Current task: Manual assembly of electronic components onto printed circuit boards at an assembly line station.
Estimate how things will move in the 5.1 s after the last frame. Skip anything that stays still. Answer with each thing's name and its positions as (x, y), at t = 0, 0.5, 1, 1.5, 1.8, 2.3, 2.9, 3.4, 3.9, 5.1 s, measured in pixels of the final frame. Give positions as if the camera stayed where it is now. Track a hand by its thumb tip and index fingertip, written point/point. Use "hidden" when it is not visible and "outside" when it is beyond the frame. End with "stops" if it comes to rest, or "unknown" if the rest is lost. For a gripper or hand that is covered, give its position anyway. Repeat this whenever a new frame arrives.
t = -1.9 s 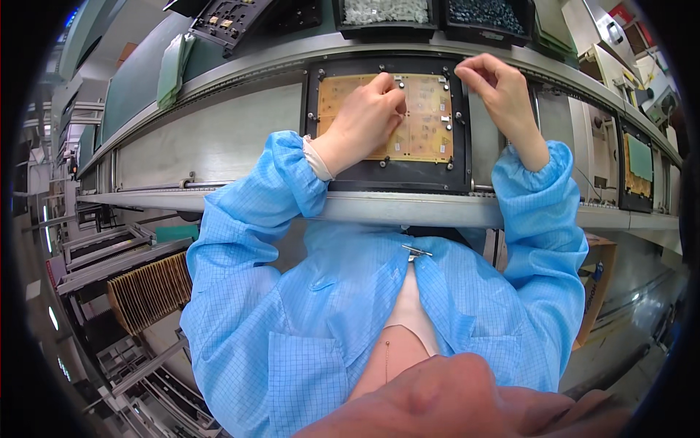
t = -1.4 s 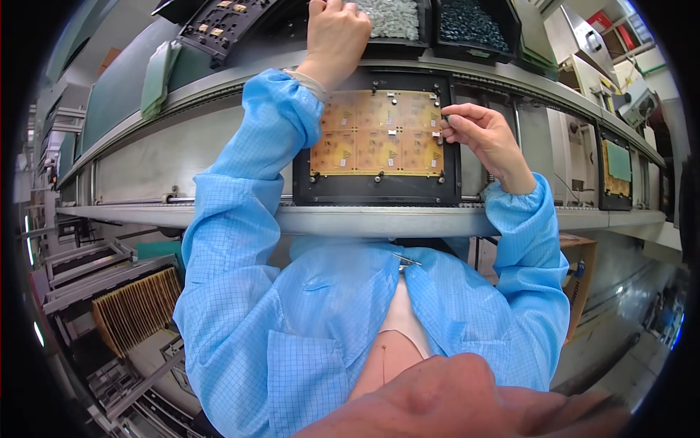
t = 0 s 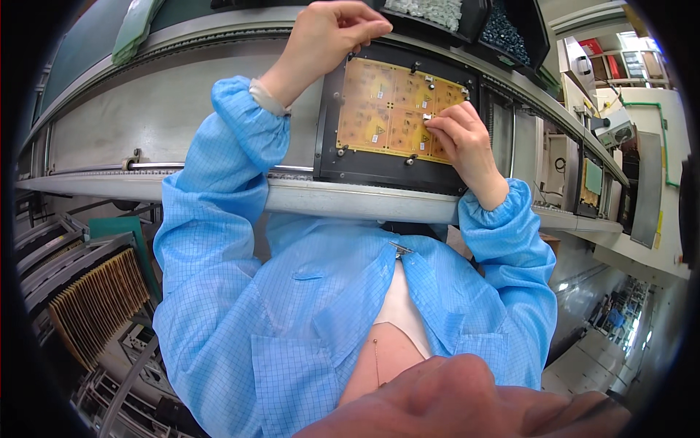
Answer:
small white connector: hidden hidden (362, 70) (378, 75) (379, 77) stops
small white connector: hidden hidden hidden hidden hidden hidden hidden hidden (313, 28) (394, 117)
small dark capacitor: hidden hidden hidden (447, 67) (435, 75) (432, 73) (401, 87) (379, 83) (380, 84) (394, 93)
left hand: (381, 30)/(383, 29) (369, 66)/(371, 62) (366, 64)/(363, 65) (376, 74)/(372, 72) (379, 74)/(374, 71) (409, 7)/(399, 3) (398, 1)/(397, 0) (353, 7)/(348, 6) (335, 29)/(335, 25) (389, 122)/(394, 119)
right hand: (434, 128)/(432, 122) (481, 29)/(481, 19) (481, 13)/(484, 14) (453, 68)/(445, 60) (441, 74)/(431, 66) (443, 77)/(431, 64) (408, 90)/(402, 82) (385, 85)/(386, 79) (385, 84)/(390, 81) (497, 30)/(495, 24)

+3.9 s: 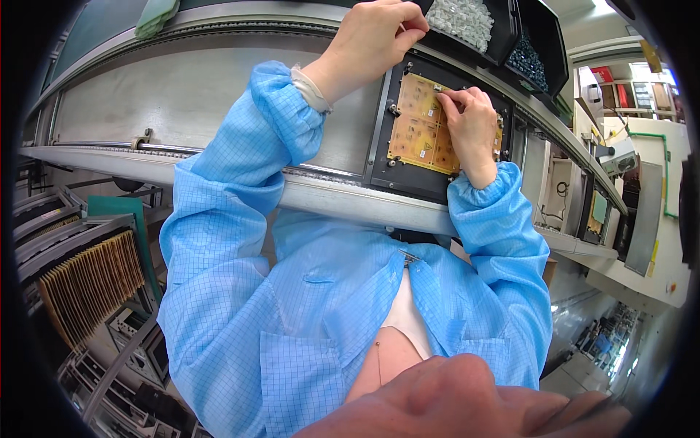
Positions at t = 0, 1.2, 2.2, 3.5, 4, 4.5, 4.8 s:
green cover sheet: (156, 13) (156, 13) (156, 13) (156, 13) (156, 13) outside outside
small white connector: (402, 27) (449, 128) hidden (448, 135) stops
small dark capacitor: (439, 94) (451, 105) stops
small dark capacitor: hidden hidden (483, 142) (447, 138) (444, 139) (454, 147) (454, 147)
left hand: (423, 34)/(422, 31) (445, 132)/(451, 131) (437, 132)/(441, 126) (416, 99)/(416, 94) (408, 98)/(408, 95) outside (176, 5)/(156, 14)
right hand: (444, 95)/(448, 92) (550, 66)/(549, 60) (492, 142)/(476, 133) (450, 137)/(457, 137) (447, 138)/(456, 142) (481, 149)/(483, 153) (510, 173)/(510, 178)

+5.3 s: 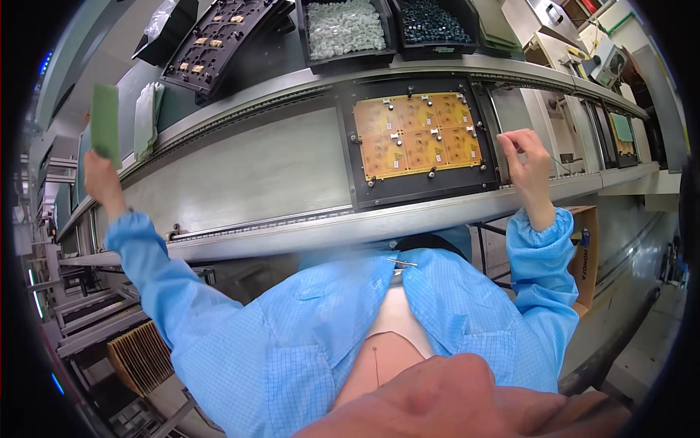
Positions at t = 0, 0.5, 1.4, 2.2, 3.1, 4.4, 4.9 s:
green cover sheet: (105, 125) (436, 86) (450, 113) (447, 113) (425, 108) (425, 114) (425, 114)
left hand: (94, 151)/(95, 152) (357, 65)/(362, 69) (422, 144)/(431, 91) (422, 146)/(430, 95) (365, 99)/(366, 89) (367, 152)/(367, 101) (350, 148)/(348, 115)
right hand: (504, 138)/(505, 138) (500, 79)/(482, 56) (513, 81)/(498, 80) (500, 91)/(489, 90) (422, 85)/(421, 80) (484, 130)/(478, 119) (474, 124)/(477, 117)

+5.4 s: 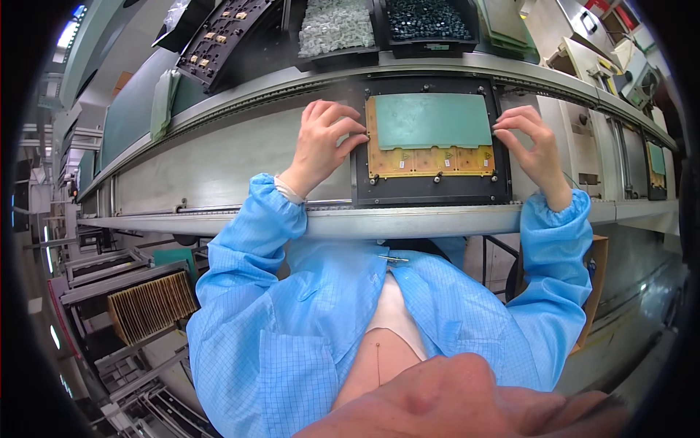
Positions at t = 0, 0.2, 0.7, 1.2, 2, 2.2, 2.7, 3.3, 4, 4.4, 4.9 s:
black carrier tray with yellow circuit board: (430, 139) (430, 139) (469, 131) (549, 142) stops
green cover sheet: (432, 120) (432, 120) (466, 117) (552, 129) stops
black carrier tray with tan pads: (224, 35) (224, 35) (224, 35) (224, 31) (221, 163) (288, 164) (340, 142) stops
yellow circuit board panel: hidden hidden hidden hidden hidden hidden hidden (110, 315) (112, 314) (187, 205) (345, 121)
left hand: (361, 137)/(359, 128) (361, 134)/(358, 123) (382, 149)/(393, 133) (209, 61)/(203, 75) (186, 203)/(188, 190) (235, 195)/(238, 179) (285, 163)/(289, 151) (123, 263)/(110, 269) (130, 312)/(124, 309) (215, 245)/(212, 239) (316, 110)/(306, 76)
right hand: (503, 131)/(503, 127) (461, 151)/(463, 143) (360, 205)/(370, 196) (431, 176)/(447, 175) (382, 150)/(379, 146) (376, 135)/(369, 134) (425, 130)/(424, 122) (460, 104)/(459, 95) (453, 106)/(453, 94) (313, 197)/(303, 147) (388, 91)/(373, 75)

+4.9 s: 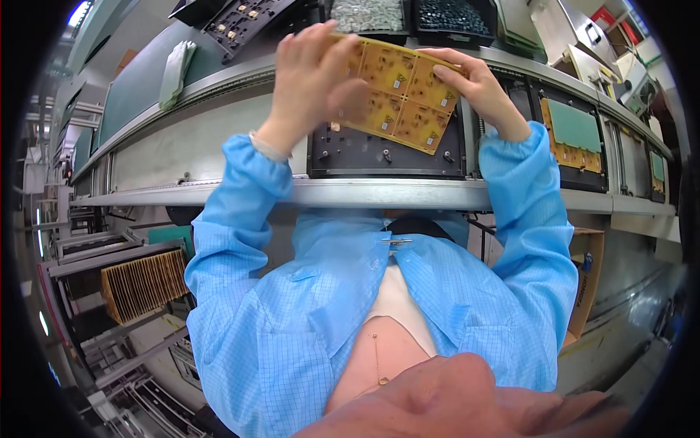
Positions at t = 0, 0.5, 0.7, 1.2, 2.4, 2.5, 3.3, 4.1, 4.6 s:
yellow circuit board panel: (394, 93) (384, 100) (388, 105) stops
left hand: (361, 81)/(357, 45) (355, 76)/(345, 53) (361, 82)/(348, 61) (361, 98)/(348, 72) (324, 152)/(327, 146) (324, 153)/(327, 146) (405, 167)/(388, 152) (415, 155)/(394, 155) (378, 100)/(365, 99)
right hand: (434, 71)/(418, 55) (423, 70)/(410, 63) (425, 75)/(416, 69) (429, 88)/(428, 70) (466, 156)/(462, 146) (467, 156)/(463, 146) (470, 92)/(471, 84) (463, 81)/(468, 81) (428, 71)/(431, 66)

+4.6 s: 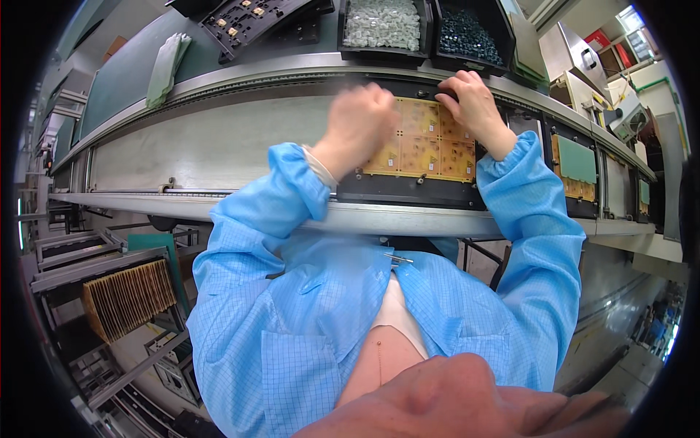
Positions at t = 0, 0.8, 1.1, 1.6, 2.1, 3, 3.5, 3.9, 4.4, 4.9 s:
small white connector: hidden hidden hidden hidden hidden hidden (388, 50) (404, 98) stops
left hand: (395, 119)/(380, 117) (365, 93)/(357, 94) (365, 94)/(357, 92) (363, 138)/(354, 126) (374, 36)/(369, 37) (372, 37)/(374, 37) (384, 52)/(383, 46) (399, 97)/(403, 93) stops
right hand: (444, 93)/(447, 88) (428, 94)/(435, 92) (429, 94)/(436, 93) (492, 130)/(493, 125) (453, 137)/(457, 127) (439, 25)/(441, 21) (442, 24)/(438, 21) (446, 17)/(449, 16) (439, 92)/(437, 85) (434, 99)/(431, 91)

